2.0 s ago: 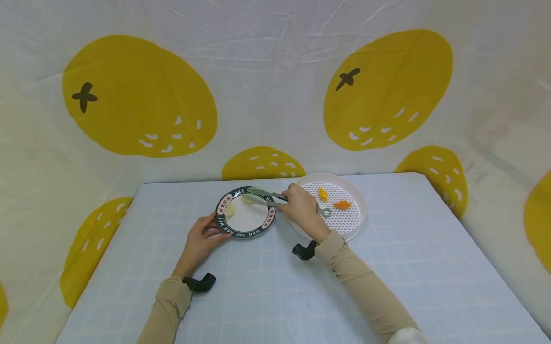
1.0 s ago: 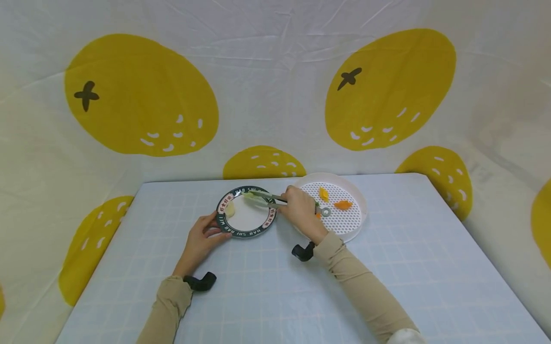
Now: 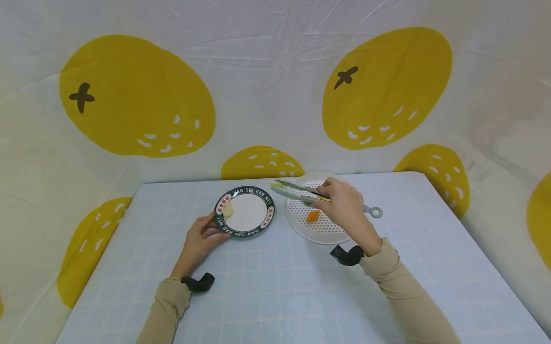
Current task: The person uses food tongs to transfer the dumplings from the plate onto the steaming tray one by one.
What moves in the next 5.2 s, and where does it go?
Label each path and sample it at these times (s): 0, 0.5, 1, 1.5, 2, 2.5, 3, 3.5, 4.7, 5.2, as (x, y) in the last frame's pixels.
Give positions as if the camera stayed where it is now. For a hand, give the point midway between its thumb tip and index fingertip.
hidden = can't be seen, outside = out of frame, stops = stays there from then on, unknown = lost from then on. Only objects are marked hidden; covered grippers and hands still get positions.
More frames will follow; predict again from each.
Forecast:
green-tipped metal tongs: (320, 198) (357, 204) (377, 215) (377, 216) (380, 216) (383, 209) (358, 208) (307, 208) (256, 222) (260, 225)
pale cream dumpling: (277, 185) (312, 193) (335, 208) (338, 215) stops
right hand: (314, 198) (352, 207) (372, 222) (374, 224) (378, 225) (376, 216) (351, 211) (302, 214) (252, 227) (258, 230)

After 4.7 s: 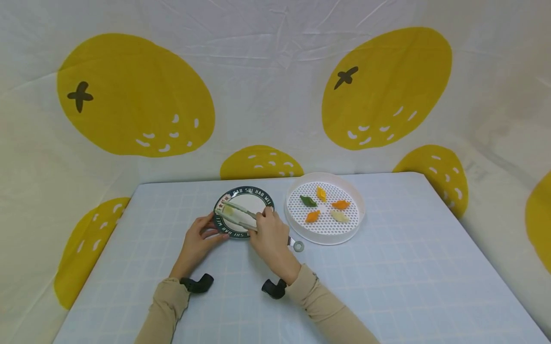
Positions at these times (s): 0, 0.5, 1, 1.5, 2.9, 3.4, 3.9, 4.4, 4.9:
green-tipped metal tongs: (256, 223) (260, 225) (260, 224) (260, 224) (303, 221) (344, 221) (366, 229) stops
pale cream dumpling: (227, 210) (228, 210) (228, 211) (228, 211) (262, 203) (299, 198) (325, 211) (326, 220) (327, 221)
right hand: (252, 227) (257, 230) (257, 230) (256, 229) (297, 226) (338, 224) (363, 238) stops

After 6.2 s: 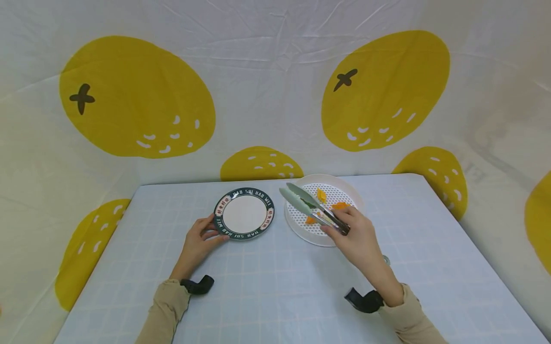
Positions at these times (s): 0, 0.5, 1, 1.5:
green-tipped metal tongs: (329, 221) (290, 242) (286, 255) (284, 257)
right hand: (326, 223) (286, 244) (284, 257) (282, 265)

